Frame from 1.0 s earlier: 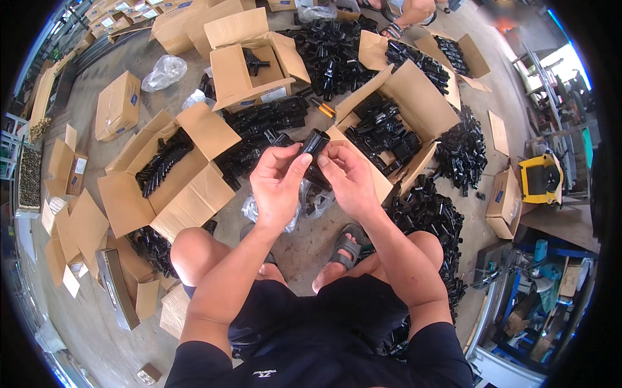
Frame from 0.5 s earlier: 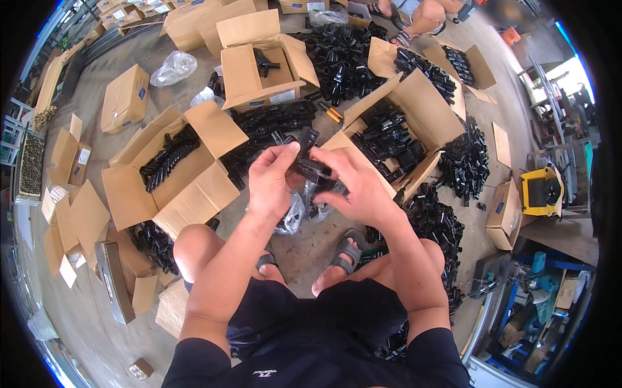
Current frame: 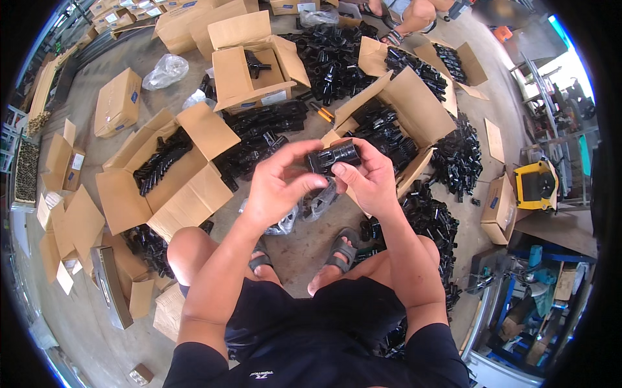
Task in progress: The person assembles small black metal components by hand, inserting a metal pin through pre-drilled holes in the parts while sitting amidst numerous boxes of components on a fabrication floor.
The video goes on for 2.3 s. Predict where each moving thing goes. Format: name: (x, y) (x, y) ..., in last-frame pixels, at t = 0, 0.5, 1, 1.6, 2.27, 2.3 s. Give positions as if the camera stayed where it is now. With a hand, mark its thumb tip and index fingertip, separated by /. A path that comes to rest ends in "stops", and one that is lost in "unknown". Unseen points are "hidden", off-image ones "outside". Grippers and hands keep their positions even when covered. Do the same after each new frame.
black metal tube joint: (331, 158) (328, 167) (330, 159) (257, 103) (270, 123) (268, 121)
left hand: (320, 171)/(317, 147) (324, 186)/(325, 158) (327, 174)/(327, 152) (261, 112)/(256, 103) (269, 131)/(266, 119) (264, 128)/(267, 119)
right hand: (333, 169)/(334, 147) (327, 176)/(328, 154) (335, 159)/(331, 145) (287, 210)/(290, 206) (281, 213)/(281, 208) (280, 213)/(281, 208)

